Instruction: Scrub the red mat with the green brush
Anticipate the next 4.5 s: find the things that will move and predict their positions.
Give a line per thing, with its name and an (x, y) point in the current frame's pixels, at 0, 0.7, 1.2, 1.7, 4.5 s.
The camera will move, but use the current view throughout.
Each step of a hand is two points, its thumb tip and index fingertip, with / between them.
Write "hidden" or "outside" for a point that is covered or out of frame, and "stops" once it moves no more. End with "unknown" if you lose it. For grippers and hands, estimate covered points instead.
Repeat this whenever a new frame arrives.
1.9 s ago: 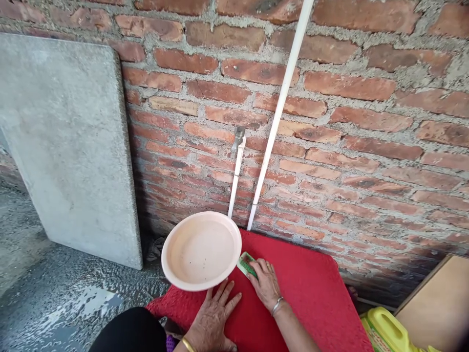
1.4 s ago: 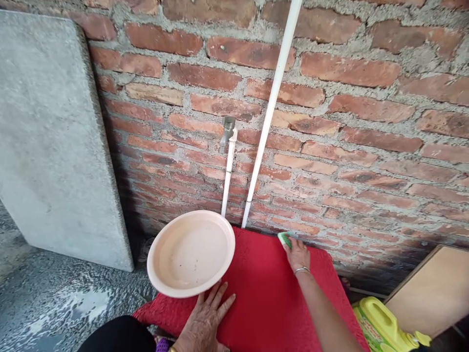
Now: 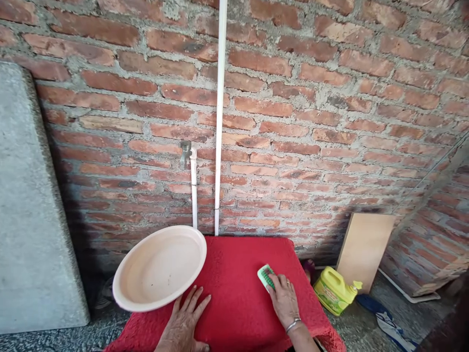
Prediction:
green scrub brush: (267, 278) (228, 277) (221, 267) (220, 259) (308, 300)
right hand: (271, 285)/(269, 276) (230, 284)/(229, 277) (222, 270)/(222, 262) (219, 263)/(222, 251) (307, 305)/(312, 296)

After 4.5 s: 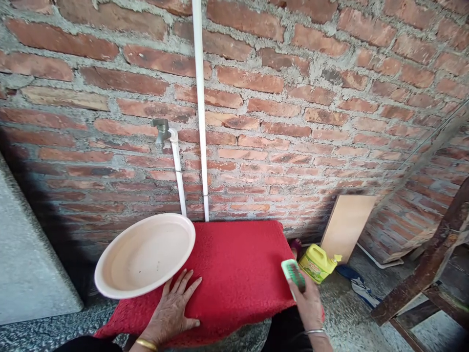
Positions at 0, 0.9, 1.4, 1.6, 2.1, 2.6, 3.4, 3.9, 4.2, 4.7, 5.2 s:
green scrub brush: (293, 275) (285, 264) (297, 263) (301, 263) (203, 288) (200, 287) (212, 259) (211, 281) (229, 284) (238, 281) (241, 278)
left hand: (194, 326)/(199, 279) (192, 327)/(199, 280) (192, 328)/(200, 280) (199, 329)/(202, 279) (182, 321)/(184, 284) (172, 309)/(184, 287) (174, 313)/(182, 291) (171, 309)/(182, 290) (166, 299)/(181, 287) (175, 296)/(185, 291) (180, 278)/(175, 259)
right hand: (293, 279)/(297, 271) (285, 268)/(287, 261) unknown

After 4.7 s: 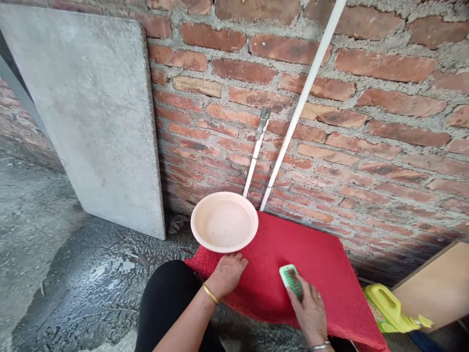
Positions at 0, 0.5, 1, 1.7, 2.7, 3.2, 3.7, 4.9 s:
green scrub brush: (292, 281) (293, 280) (256, 261) (246, 252) (268, 246) (268, 238) (260, 233) (295, 249)
left hand: (239, 265)/(245, 266) (241, 252)/(238, 235) (233, 247)/(233, 247) (233, 247)/(233, 247) (248, 236)/(244, 223) (244, 244)/(247, 232) (243, 244)/(247, 232) (241, 243)/(244, 230)
right hand: (288, 288)/(293, 276) (293, 287)/(295, 274) (260, 267)/(259, 255) (251, 258)/(249, 247) (267, 248)/(269, 240) (269, 241)/(271, 234) (263, 237)/(265, 230) (296, 254)/(300, 247)

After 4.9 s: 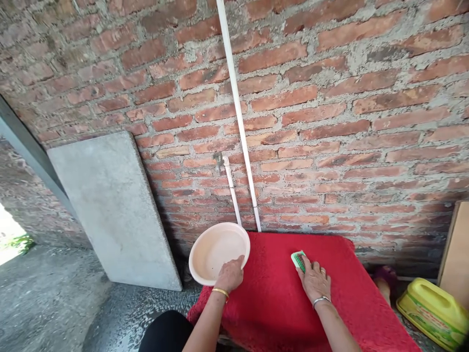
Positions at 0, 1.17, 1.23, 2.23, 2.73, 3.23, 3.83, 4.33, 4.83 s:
green scrub brush: (300, 262) (333, 268) (356, 277) (400, 332) (329, 329) outside (376, 329) (381, 321) (286, 317)
right hand: (301, 268)/(304, 258) (332, 271)/(337, 263) (354, 278)/(361, 271) (399, 334)/(400, 319) (331, 345)/(329, 323) outside (376, 338)/(382, 325) (382, 324)/(385, 311) (292, 332)/(287, 307)

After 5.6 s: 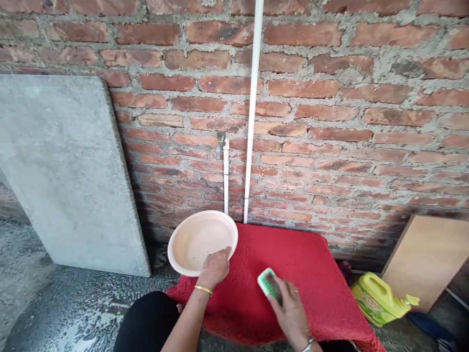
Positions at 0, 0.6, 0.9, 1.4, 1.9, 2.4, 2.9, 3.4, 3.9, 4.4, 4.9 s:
green scrub brush: (270, 286) (302, 270) (265, 255) (256, 244) (253, 238) (267, 229) (317, 244) (249, 245) (339, 262) (334, 272) (261, 261)
right hand: (272, 293)/(272, 277) (300, 271)/(305, 264) (266, 259)/(267, 250) (257, 247)/(258, 240) (254, 241)/(255, 234) (267, 232)/(269, 226) (316, 244)/(324, 242) (250, 250)/(249, 241) (338, 258)/(345, 259) (333, 274)/(338, 270) (264, 267)/(262, 257)

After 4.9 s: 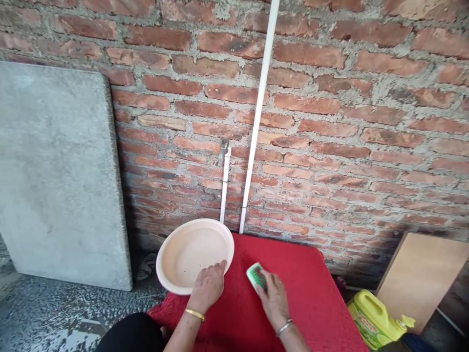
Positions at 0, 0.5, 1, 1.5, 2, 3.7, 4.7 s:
green scrub brush: (257, 277) (269, 277) (334, 299) (236, 265) (330, 289) (283, 303) hidden
right hand: (260, 283)/(258, 272) (271, 283)/(271, 273) (331, 298)/(338, 291) (238, 271)/(237, 260) (331, 291)/(337, 286) (287, 308)/(287, 295) unknown

